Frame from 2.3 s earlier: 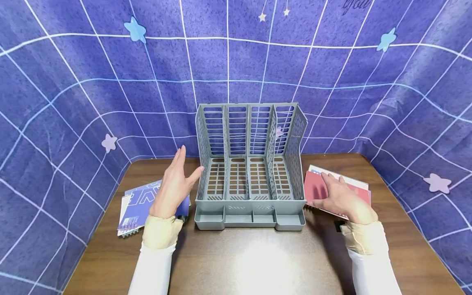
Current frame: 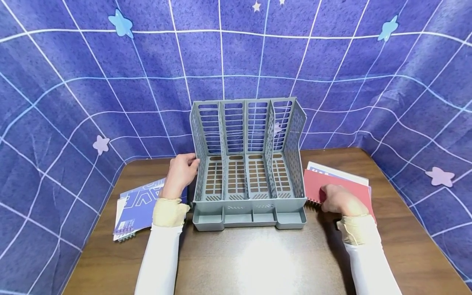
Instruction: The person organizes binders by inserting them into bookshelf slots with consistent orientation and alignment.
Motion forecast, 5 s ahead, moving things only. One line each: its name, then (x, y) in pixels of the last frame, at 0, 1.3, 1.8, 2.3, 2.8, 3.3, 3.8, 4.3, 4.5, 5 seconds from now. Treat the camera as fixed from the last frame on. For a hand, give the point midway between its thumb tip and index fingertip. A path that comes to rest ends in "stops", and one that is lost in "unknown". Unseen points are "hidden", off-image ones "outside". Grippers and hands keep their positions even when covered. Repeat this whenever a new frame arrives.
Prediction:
red ring-bound notebook: (339, 193) (339, 171) (345, 155) (355, 136) (330, 138) (312, 144) (303, 151) (298, 157) stops
right hand: (320, 205) (346, 174) (360, 157) (370, 153) (342, 156) (321, 157) (309, 161) (304, 165) (304, 167) (300, 169)

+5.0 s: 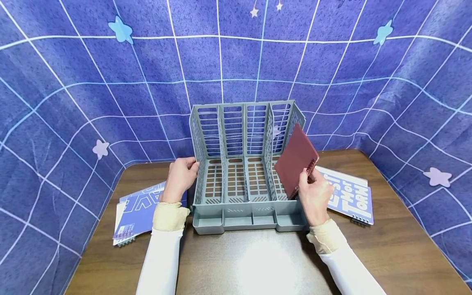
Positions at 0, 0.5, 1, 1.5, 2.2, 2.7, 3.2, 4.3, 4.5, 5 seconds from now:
blue notebook with white lettering: (341, 195) (341, 195) (341, 195) (341, 195) (341, 195) (334, 192) (333, 192) (333, 187) (334, 183) (341, 181)
right hand: (299, 170) (298, 171) (315, 156) (347, 152) (315, 187) (316, 201) (319, 203) (329, 194) (332, 191) (344, 182)

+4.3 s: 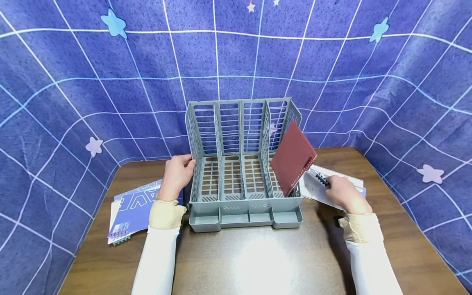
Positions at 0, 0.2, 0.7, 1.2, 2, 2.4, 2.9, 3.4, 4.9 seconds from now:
blue notebook with white lettering: (332, 184) (332, 179) (338, 176) (349, 172) (371, 145) (387, 130) (356, 134) (334, 138) (291, 157)
right hand: (325, 192) (328, 188) (340, 179) (356, 169) (387, 161) (400, 160) (363, 155) (345, 158) (297, 167)

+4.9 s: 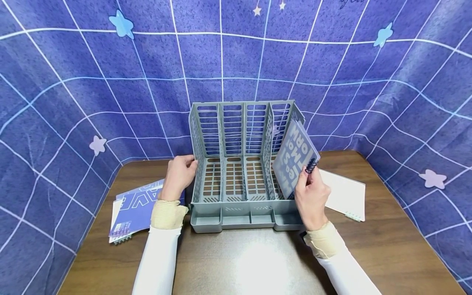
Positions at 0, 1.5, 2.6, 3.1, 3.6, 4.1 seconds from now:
right hand: (299, 169) (290, 172) (294, 183) (295, 183) (303, 182) (311, 177)

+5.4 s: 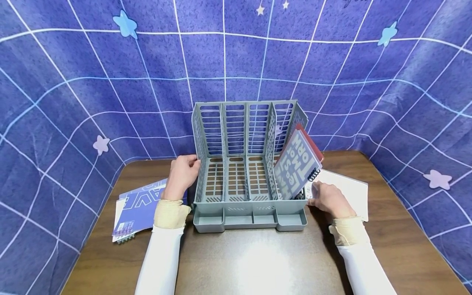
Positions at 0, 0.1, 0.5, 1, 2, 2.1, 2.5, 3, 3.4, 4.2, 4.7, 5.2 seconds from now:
translucent white notebook: (338, 193) (338, 193) (339, 194) (340, 195) (347, 195) (347, 195) (347, 196) (338, 182) (343, 175) (339, 171) (368, 155) (389, 139)
right hand: (306, 200) (306, 199) (306, 198) (309, 200) (313, 193) (314, 193) (318, 191) (334, 182) (347, 174) (362, 165) (399, 165) (423, 172)

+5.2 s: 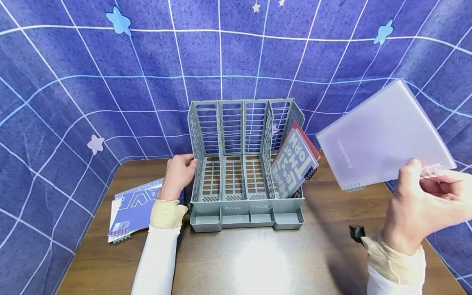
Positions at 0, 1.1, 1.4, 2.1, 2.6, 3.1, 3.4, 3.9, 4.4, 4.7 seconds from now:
translucent white notebook: (383, 138) (323, 142) (307, 148) (301, 153) (295, 157) (292, 159) (295, 156) (294, 154) (292, 157) (292, 159)
right hand: (418, 171) (347, 163) (330, 164) (319, 164) (314, 165) (308, 165) (310, 163) (307, 163) (300, 166) (299, 166)

